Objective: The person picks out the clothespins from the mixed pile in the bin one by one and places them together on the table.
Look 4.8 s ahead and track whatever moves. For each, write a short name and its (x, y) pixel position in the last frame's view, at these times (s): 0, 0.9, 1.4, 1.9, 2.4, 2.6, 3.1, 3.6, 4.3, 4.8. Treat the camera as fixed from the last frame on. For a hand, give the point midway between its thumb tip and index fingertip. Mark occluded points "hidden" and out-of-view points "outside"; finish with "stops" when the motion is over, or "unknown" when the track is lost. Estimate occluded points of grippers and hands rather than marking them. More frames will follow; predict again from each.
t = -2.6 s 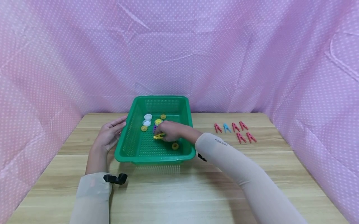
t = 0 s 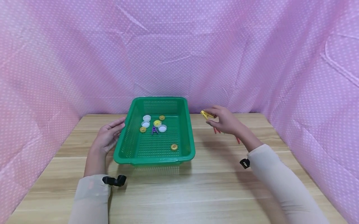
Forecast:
yellow clothespin: (206, 115) (225, 129) (229, 137) stops
right hand: (204, 117) (223, 130) (228, 139) (228, 141) (228, 142) (228, 143) (228, 141) (228, 138) (217, 121) (202, 116)

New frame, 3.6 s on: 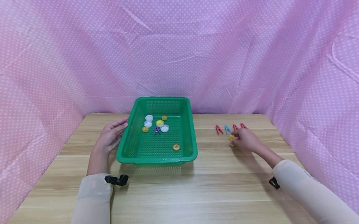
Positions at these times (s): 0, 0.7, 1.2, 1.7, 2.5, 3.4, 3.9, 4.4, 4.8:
right hand: (231, 140) (220, 122) (205, 117) (188, 115) (163, 123) (154, 134) (155, 136) (156, 139) (156, 139)

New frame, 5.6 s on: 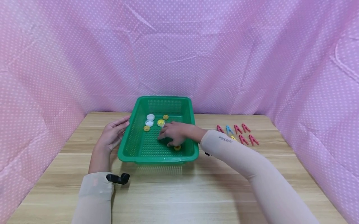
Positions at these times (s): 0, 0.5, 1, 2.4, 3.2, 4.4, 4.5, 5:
purple clothespin: (162, 135) (165, 139) (165, 139) (166, 139) (166, 140) (166, 129) (168, 128) (179, 124)
right hand: (160, 144) (161, 143) (160, 143) (163, 143) (163, 143) (164, 130) (165, 130) (177, 125)

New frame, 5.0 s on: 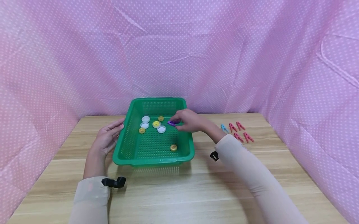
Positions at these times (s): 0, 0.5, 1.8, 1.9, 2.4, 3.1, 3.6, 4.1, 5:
purple clothespin: (173, 124) (189, 120) (218, 130) (219, 131) (220, 137) stops
right hand: (171, 126) (187, 123) (218, 133) (219, 134) (218, 140) (218, 142) (218, 143) (217, 144) (218, 131)

